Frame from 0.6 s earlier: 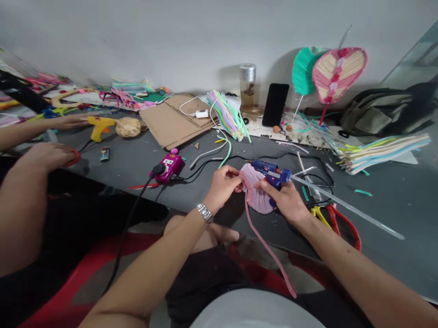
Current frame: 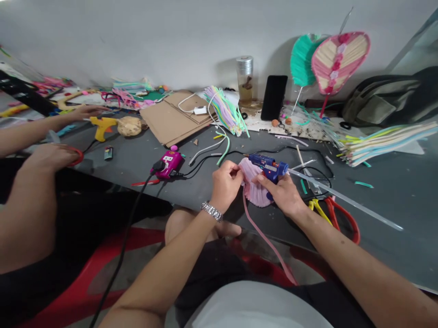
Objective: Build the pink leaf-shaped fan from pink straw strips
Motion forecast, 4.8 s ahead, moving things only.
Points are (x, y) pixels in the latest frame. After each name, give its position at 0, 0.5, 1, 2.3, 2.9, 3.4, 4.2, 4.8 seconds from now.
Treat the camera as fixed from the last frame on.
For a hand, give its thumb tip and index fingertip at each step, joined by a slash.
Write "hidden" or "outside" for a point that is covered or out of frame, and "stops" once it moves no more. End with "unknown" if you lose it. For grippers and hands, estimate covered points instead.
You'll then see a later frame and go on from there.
left hand: (241, 172)/(240, 173) (242, 166)/(238, 169) (244, 170)/(238, 170) (244, 164)/(241, 168) (241, 161)/(239, 166) (244, 164)/(239, 166) (245, 169)/(238, 167) (245, 169)/(235, 168)

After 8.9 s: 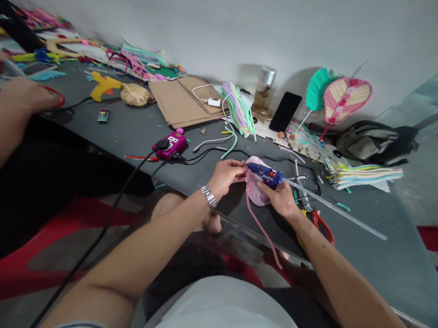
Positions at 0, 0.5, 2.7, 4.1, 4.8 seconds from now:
blue hot glue gun: (266, 174) (267, 175) (372, 228) stops
thin wooden stick: (297, 171) (297, 171) hidden (256, 154) (259, 159)
left hand: (251, 170)/(245, 167) (249, 170)/(245, 166) (247, 173)/(239, 169) (240, 167)/(237, 166) (243, 168)/(241, 168)

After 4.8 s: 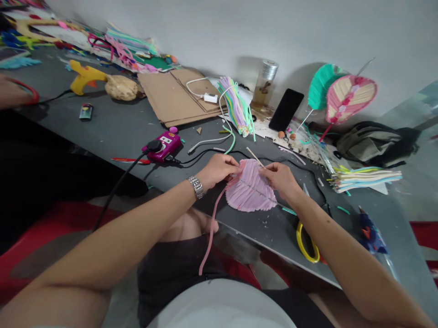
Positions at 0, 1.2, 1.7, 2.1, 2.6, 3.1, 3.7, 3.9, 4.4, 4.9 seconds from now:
pink leaf-shaped fan: (250, 187) hidden hidden (240, 193) (266, 221) (269, 224) stops
thin wooden stick: (259, 161) (271, 189) (266, 187) (314, 160) (296, 170) (292, 173) (285, 171) stops
right hand: (258, 167)/(264, 172) (280, 198)/(280, 198) (280, 189)/(275, 191) (306, 171)/(312, 172) (288, 167)/(275, 181) (276, 172)/(269, 183) (269, 176)/(267, 187) stops

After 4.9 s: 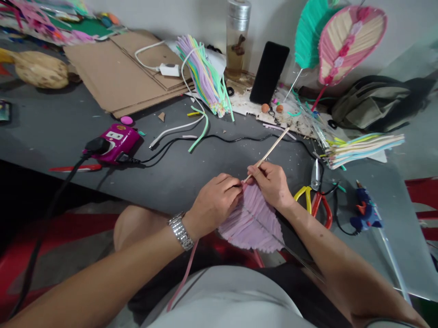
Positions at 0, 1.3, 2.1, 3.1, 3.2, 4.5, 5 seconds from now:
thin wooden stick: (267, 154) (260, 158) (259, 159) (287, 149) (277, 160) (255, 161) (311, 242)
left hand: (241, 193)/(244, 194) (241, 192)/(241, 195) (241, 192)/(241, 194) (239, 189)/(240, 189) (237, 188)/(236, 190) stops
right hand: (247, 166)/(249, 176) (242, 171)/(246, 185) (240, 172)/(246, 187) (263, 159)/(259, 167) (258, 166)/(254, 174) (240, 173)/(242, 184) (275, 211)/(271, 214)

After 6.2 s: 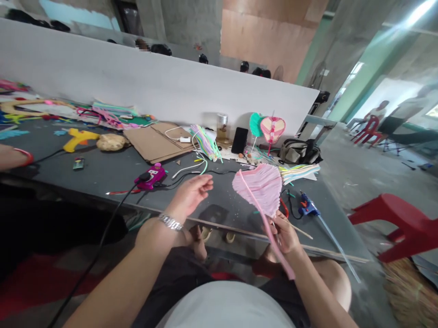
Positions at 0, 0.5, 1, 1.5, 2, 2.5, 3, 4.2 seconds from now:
pink leaf-shaped fan: (261, 188) (247, 197) (238, 208) (239, 223) (236, 229) (235, 232) (235, 233) (236, 237)
thin wooden stick: (296, 228) (306, 227) (303, 190) (275, 204) (243, 237) (236, 244) (235, 245) (243, 254)
left hand: (213, 179)/(213, 179) (240, 187)/(238, 190) (232, 194)/(230, 194) (239, 205)/(241, 194) (241, 205)/(244, 204) (240, 208)/(243, 208) (241, 209)/(240, 210) (240, 210)/(238, 210)
right hand: (270, 215)/(272, 220) (289, 204)/(281, 208) (296, 168)/(276, 179) (257, 197)/(252, 209) (247, 215)/(241, 212) (246, 217)/(240, 214) (246, 220)/(240, 215) (254, 225)/(243, 217)

